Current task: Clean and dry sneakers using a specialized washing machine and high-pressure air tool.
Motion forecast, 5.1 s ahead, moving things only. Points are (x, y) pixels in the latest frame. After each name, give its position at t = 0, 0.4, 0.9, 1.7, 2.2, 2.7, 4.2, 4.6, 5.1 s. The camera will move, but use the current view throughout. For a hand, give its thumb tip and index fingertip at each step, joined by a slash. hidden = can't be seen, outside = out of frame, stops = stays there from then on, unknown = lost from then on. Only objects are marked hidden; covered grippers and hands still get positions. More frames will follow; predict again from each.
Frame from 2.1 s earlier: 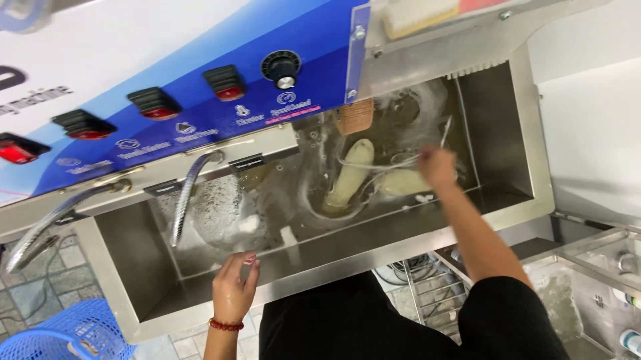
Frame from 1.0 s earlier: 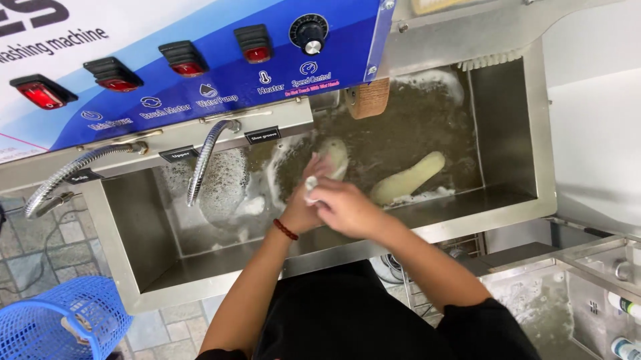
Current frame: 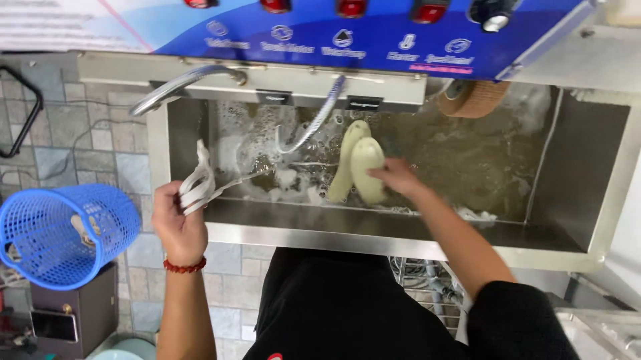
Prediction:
pale insole: (368, 170) (353, 168) (350, 184) (373, 198) (397, 207) (403, 206) (459, 250) outside outside
pale insole: (347, 160) (346, 171) (356, 170) (378, 180) (401, 190) (406, 185) (454, 196) (555, 344) outside
white shoelace: (198, 186) (199, 202) (220, 189) (248, 171) (289, 162) (260, 149) (356, 145) (380, 138) outside
white shoelace: (198, 192) (199, 206) (220, 194) (248, 173) (291, 166) (260, 150) (354, 147) (377, 138) outside
left hand: (196, 191)/(188, 185) (194, 204)/(185, 199) (213, 191)/(208, 185) (244, 176)/(245, 162) (280, 166)/(275, 140) (254, 153)/(261, 151) (359, 157)/(362, 146) (377, 155)/(379, 141) outside
right hand: (370, 172)/(374, 170) (351, 160)/(359, 163) (368, 190)/(365, 182) (394, 207)/(392, 195) (410, 219)/(410, 206) (411, 215)/(415, 204) (420, 209)/(427, 202) (459, 285)/(467, 279) outside

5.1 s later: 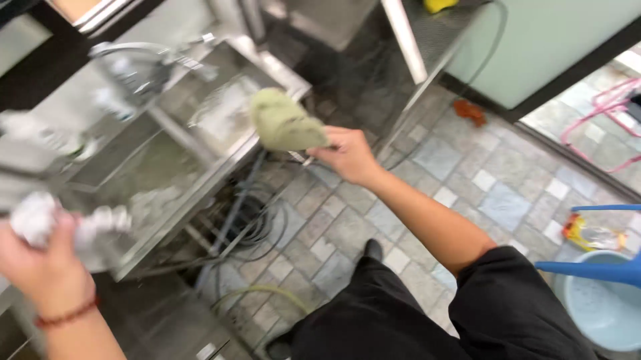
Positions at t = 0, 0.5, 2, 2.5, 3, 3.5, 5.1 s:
pale insole: (289, 128) outside (365, 61) (355, 88) stops
pale insole: (279, 113) outside (380, 37) (388, 40) (404, 13) stops
white shoelace: (36, 217) hidden (362, 52) (370, 44) outside (405, 9) outside
white shoelace: (36, 220) hidden (331, 152) (337, 134) (364, 91) (364, 100) (358, 106)
right hand: (311, 154)/(308, 146) outside (379, 43)/(376, 26) (406, 48)/(403, 30) outside outside outside

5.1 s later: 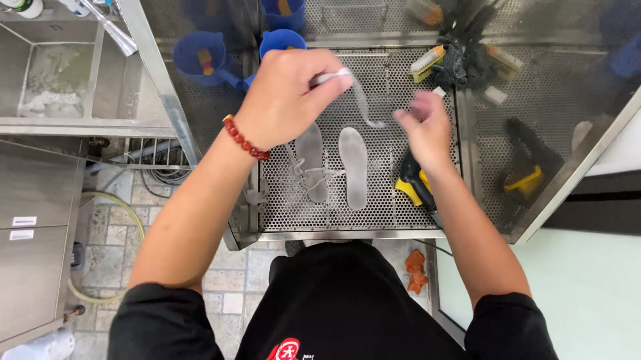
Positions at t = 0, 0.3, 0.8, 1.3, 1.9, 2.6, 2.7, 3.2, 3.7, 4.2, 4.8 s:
white shoelace: (359, 95) (351, 123) (378, 87) (396, 91) (381, 93) (380, 68) (376, 75) (371, 86) (344, 81) (337, 85) (344, 75)
left hand: (346, 80)/(340, 79) (372, 80)/(371, 67) unknown
right hand: (393, 117)/(407, 97) (335, 101)/(330, 108) (384, 98)/(383, 120) (415, 109)/(411, 121) (428, 114)/(426, 120) (405, 85)/(402, 88) (405, 81)/(402, 81) (403, 66)/(403, 67) (382, 123)/(382, 126) (365, 73)/(366, 71) (383, 64)/(378, 60)

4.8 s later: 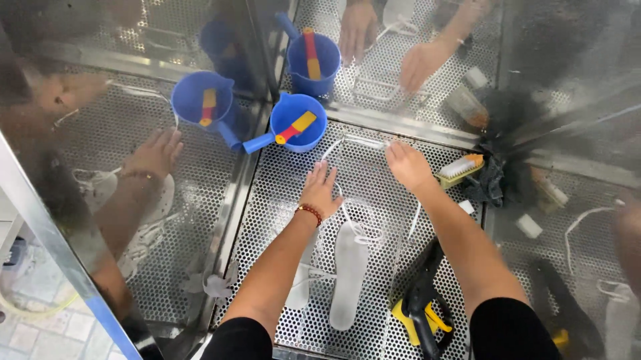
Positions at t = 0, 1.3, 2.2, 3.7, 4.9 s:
pale insole: (299, 278) (299, 278) (299, 278) (240, 298) (218, 237)
pale insole: (349, 275) (349, 275) (349, 275) (276, 310) (243, 253)
white shoelace: (343, 141) (341, 151) (335, 179) (330, 291) (322, 245)
left hand: (342, 197)/(333, 167) (325, 283)/(324, 270) (345, 256)/(344, 241) (259, 332)/(260, 302) (291, 343)/(295, 342)
right hand: (391, 157)/(389, 150) (364, 150)/(361, 141) (352, 183)/(361, 178) outside (323, 357)/(321, 352)

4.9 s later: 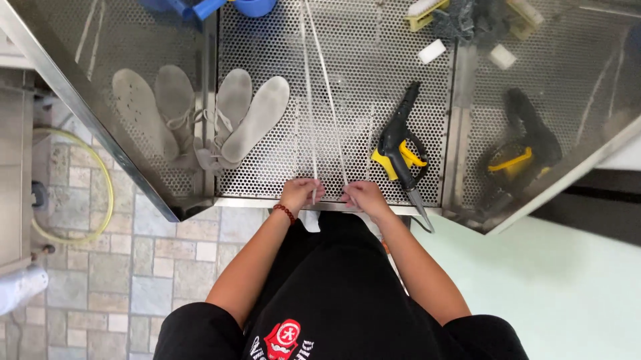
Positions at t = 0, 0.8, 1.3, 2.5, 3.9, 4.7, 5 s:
white shoelace: (320, 90) (314, 104) (312, 97) (323, 101) (311, 92) (318, 60) (319, 61)
left hand: (316, 181)/(321, 183) (324, 187)/(329, 187) (324, 185)/(326, 186) (335, 204)/(335, 202) (326, 202)/(325, 203) (317, 133)/(325, 134) (320, 133)/(329, 136)
right hand: (347, 187)/(346, 187) (327, 174)/(323, 179) (329, 182)/(327, 185) (308, 12)/(311, 10) (311, 106)/(317, 111) (320, 145)/(323, 150) (321, 148)/(319, 154)

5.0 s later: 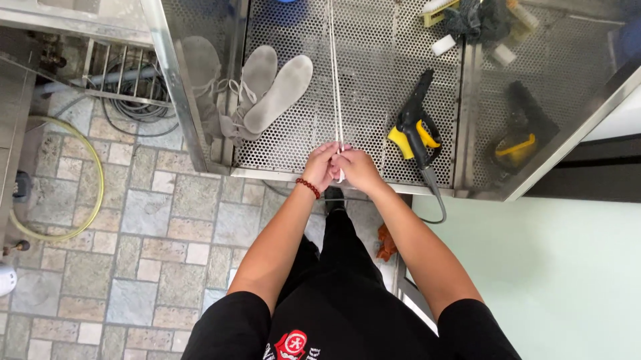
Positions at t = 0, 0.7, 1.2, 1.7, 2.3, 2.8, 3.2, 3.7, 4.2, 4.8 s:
white shoelace: (335, 75) (338, 81) (340, 83) (309, 72) (313, 81) (321, 83) (319, 84) (324, 85) (327, 90) (326, 94)
black and yellow spray gun: (418, 120) (418, 120) (418, 120) (401, 101) (372, 103) (347, 84) (336, 55) (337, 48) (342, 31) (341, 34)
left hand: (335, 144)/(343, 147) (333, 154)/(341, 159) (334, 156)/(341, 161) (311, 167)/(315, 169) (323, 164)/(328, 168) (333, 175)/(336, 184) (332, 174)/(335, 184) (333, 177)/(337, 184) (334, 183)/(338, 192) (330, 191)/(335, 198)
right hand: (336, 159)/(334, 164) (342, 176)/(342, 168) (340, 181)/(338, 179) (397, 138)/(421, 111) (396, 134)/(396, 116) (363, 99)/(364, 92) (350, 71)/(353, 67) (348, 63)/(351, 58) (354, 49)/(356, 44) (355, 50)/(356, 44)

